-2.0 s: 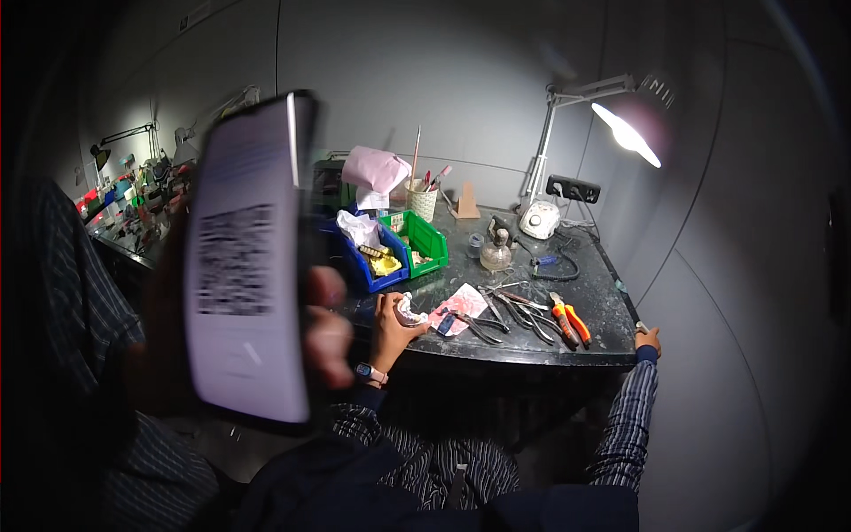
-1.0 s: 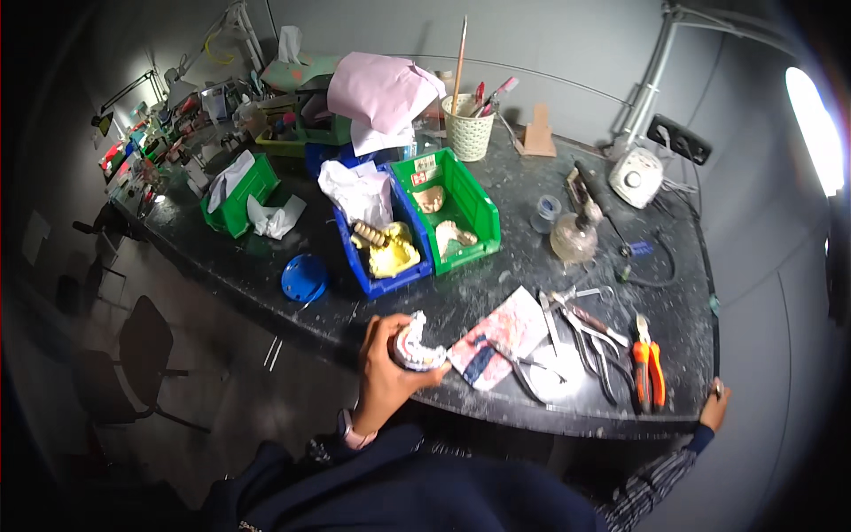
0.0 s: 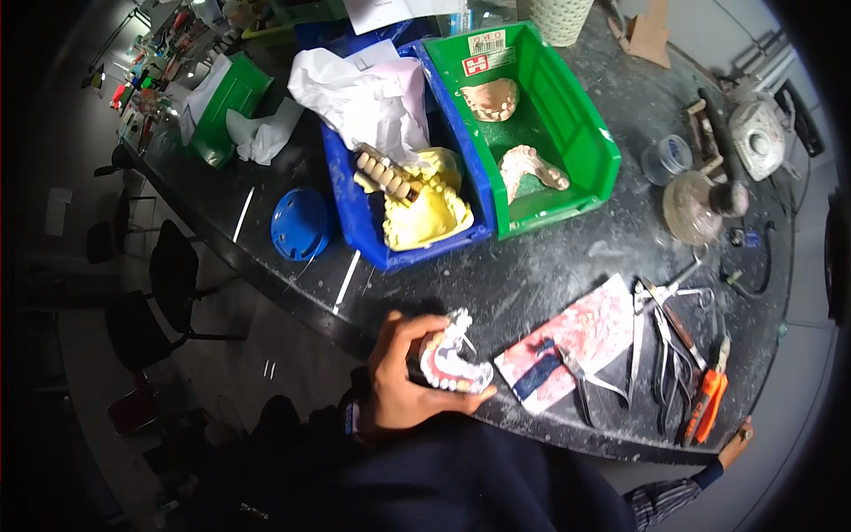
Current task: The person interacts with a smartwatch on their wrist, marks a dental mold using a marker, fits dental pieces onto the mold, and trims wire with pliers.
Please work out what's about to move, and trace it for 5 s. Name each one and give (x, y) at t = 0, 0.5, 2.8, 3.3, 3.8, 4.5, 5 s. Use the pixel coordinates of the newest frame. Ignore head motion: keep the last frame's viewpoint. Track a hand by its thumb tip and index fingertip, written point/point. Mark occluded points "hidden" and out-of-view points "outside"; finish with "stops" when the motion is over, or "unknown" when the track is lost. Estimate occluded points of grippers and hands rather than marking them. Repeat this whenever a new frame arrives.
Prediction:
white dental mold with pink gums: (449, 362) (454, 331) (487, 367) (531, 389) (530, 387) (526, 384) (652, 294)
white marker with black cap: (746, 426) (752, 411) hidden (630, 385) (622, 377) (664, 386) (635, 325)
left hand: (481, 385)/(437, 318) (494, 358)/(447, 295) (525, 395)/(497, 330) (544, 413)/(536, 354) (545, 411)/(542, 358) (548, 420)/(532, 349) (647, 258)/(720, 241)
right hand: (746, 425)/(741, 426) (755, 401)/(748, 409) (743, 471)/(759, 474) (553, 404)/(614, 381) (549, 398)/(611, 377) (618, 371)/(662, 367) (633, 334)/(630, 312)

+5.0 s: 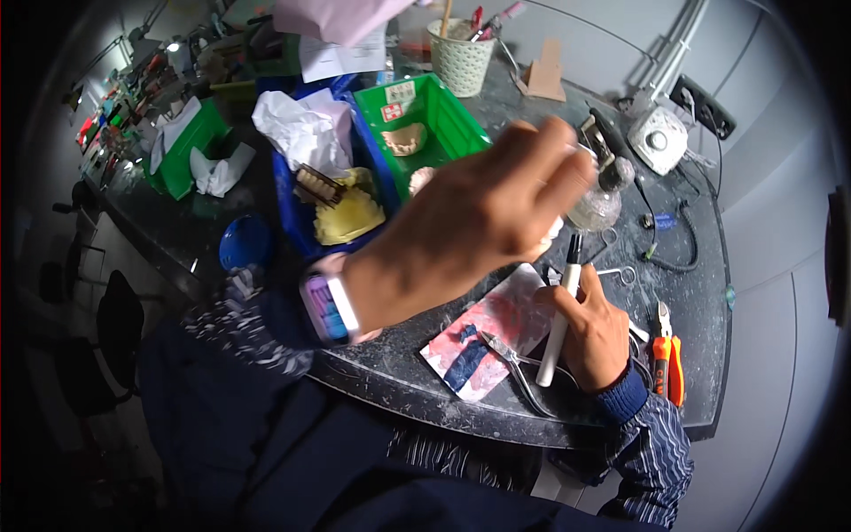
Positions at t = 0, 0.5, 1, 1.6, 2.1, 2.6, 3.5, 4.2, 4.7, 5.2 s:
white dental mold with pink gums: (548, 237) (545, 279) (540, 320) (523, 330) hidden hidden hidden hidden hidden hidden
white marker with black cap: (561, 310) (555, 334) (639, 316) (651, 325) (503, 427) (501, 428) (513, 436) (489, 433) (468, 424) (483, 430)
left hand: (538, 215)/(587, 160) (583, 227)/(602, 218) (541, 377)/(556, 247) (532, 371)/(549, 285) (560, 312)/(583, 277) (569, 312)/(574, 291) (582, 321)/(581, 298) (583, 330)/(584, 309) (586, 324)/(587, 304) unknown
right hand: (563, 322)/(552, 297) (564, 316)/(549, 295) (613, 287)/(617, 278) (603, 353)/(645, 326) (442, 451)/(472, 430) (435, 463)/(459, 430) (443, 464)/(449, 437) (438, 458)/(466, 436) (426, 450)/(438, 432) (432, 443)/(455, 436)

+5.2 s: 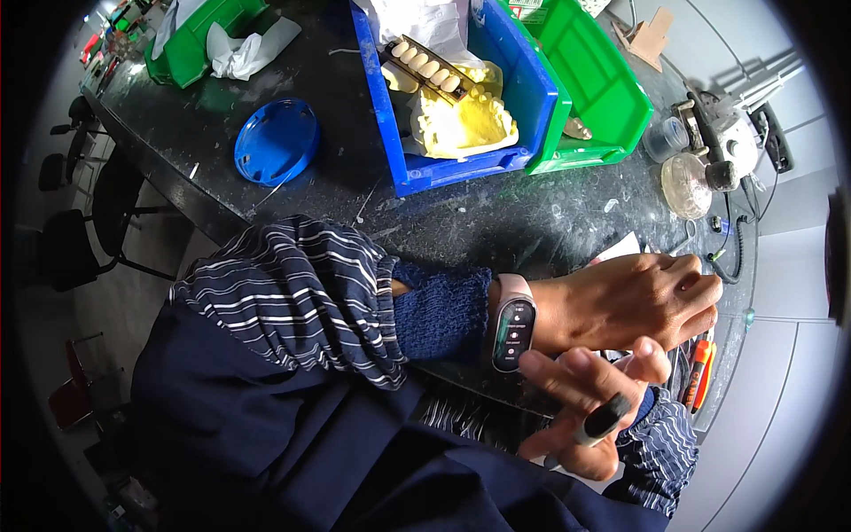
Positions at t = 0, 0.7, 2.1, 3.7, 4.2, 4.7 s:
white marker with black cap: (592, 428) (576, 432) (595, 425) (573, 432) (575, 428) (580, 420)
right hand: (526, 437)/(561, 434) (501, 454)/(531, 433) (532, 455)/(566, 433) (498, 452)/(531, 430) (513, 424)/(543, 434) (516, 431)/(551, 423)

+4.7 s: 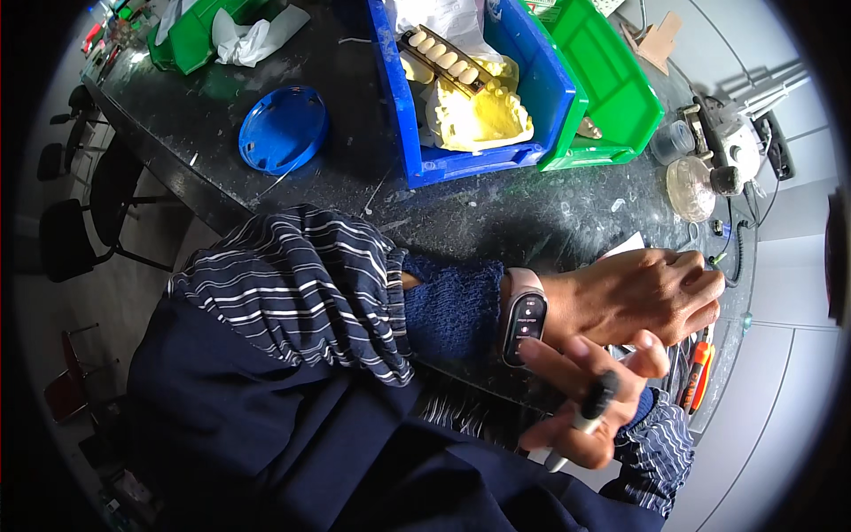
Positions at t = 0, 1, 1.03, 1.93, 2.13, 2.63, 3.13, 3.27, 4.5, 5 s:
white marker with black cap: (586, 418) (575, 413) (566, 414) (592, 425) (579, 417) (599, 426) (596, 398) (598, 409) (583, 424) (591, 423)
right hand: (523, 428)/(558, 420) (509, 446)/(542, 420) (506, 444)/(536, 420) (519, 453)/(552, 426) (515, 448)/(546, 419) (528, 449)/(564, 439) (527, 420)/(559, 408) (528, 415)/(551, 406) (518, 432)/(550, 428) (517, 446)/(543, 428)

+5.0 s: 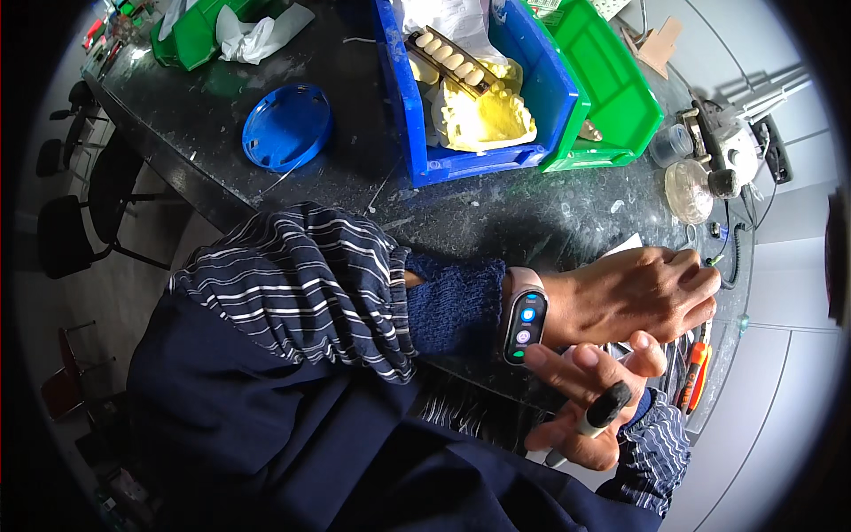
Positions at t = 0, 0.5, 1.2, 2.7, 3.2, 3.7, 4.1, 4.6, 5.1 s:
white marker with black cap: (593, 420) (595, 417) (603, 407) (595, 403) (595, 405) (600, 416) (591, 427) (610, 445) (635, 436)
right hand: (519, 444)/(547, 425) (512, 447)/(546, 419) (521, 429)/(540, 414) (515, 425)/(551, 403) (513, 431)/(542, 410) (511, 453)/(544, 408) (533, 448)/(566, 428) (524, 464)/(563, 446) (542, 443)/(587, 433)

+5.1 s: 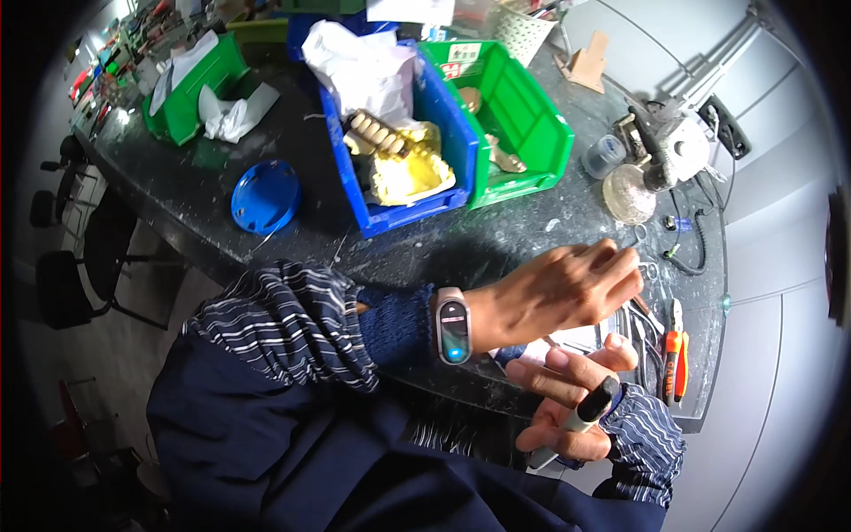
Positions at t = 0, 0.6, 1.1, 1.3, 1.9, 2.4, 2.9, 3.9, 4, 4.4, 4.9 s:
white dental mold with pink gums: hidden (579, 279) (568, 296) (569, 300) (565, 289) (581, 291) stops
white marker with black cap: (580, 419) (663, 306) (648, 306) (649, 305) (651, 306) (645, 309) (659, 288) (633, 259) stops
thin bent metal wire: hidden hidden (587, 283) (588, 287) (600, 274) (598, 262) (599, 256) (602, 281) (603, 284) (608, 301) hidden
steel pliers with dark handles: hidden hidden hidden hidden hidden hidden hidden (637, 343) (635, 340) (651, 347) (644, 323)
left hand: (597, 290)/(620, 267) (565, 316)/(608, 239) (554, 342)/(599, 254) (551, 344)/(600, 257) (544, 332)/(587, 242) (578, 258)/(604, 229) (577, 235)/(590, 229) (580, 255)/(595, 248) (582, 260)/(597, 253) (589, 282)/(603, 271) (578, 339)/(597, 332)
right hand: (504, 439)/(539, 424) (620, 283)/(668, 273) (593, 294)/(651, 277) (594, 294)/(653, 275) (605, 282)/(655, 271) (601, 281)/(644, 276) (630, 254)/(655, 248) (636, 371)/(653, 363) (631, 371)/(646, 362) (650, 355)/(657, 349) (657, 341)/(645, 335)

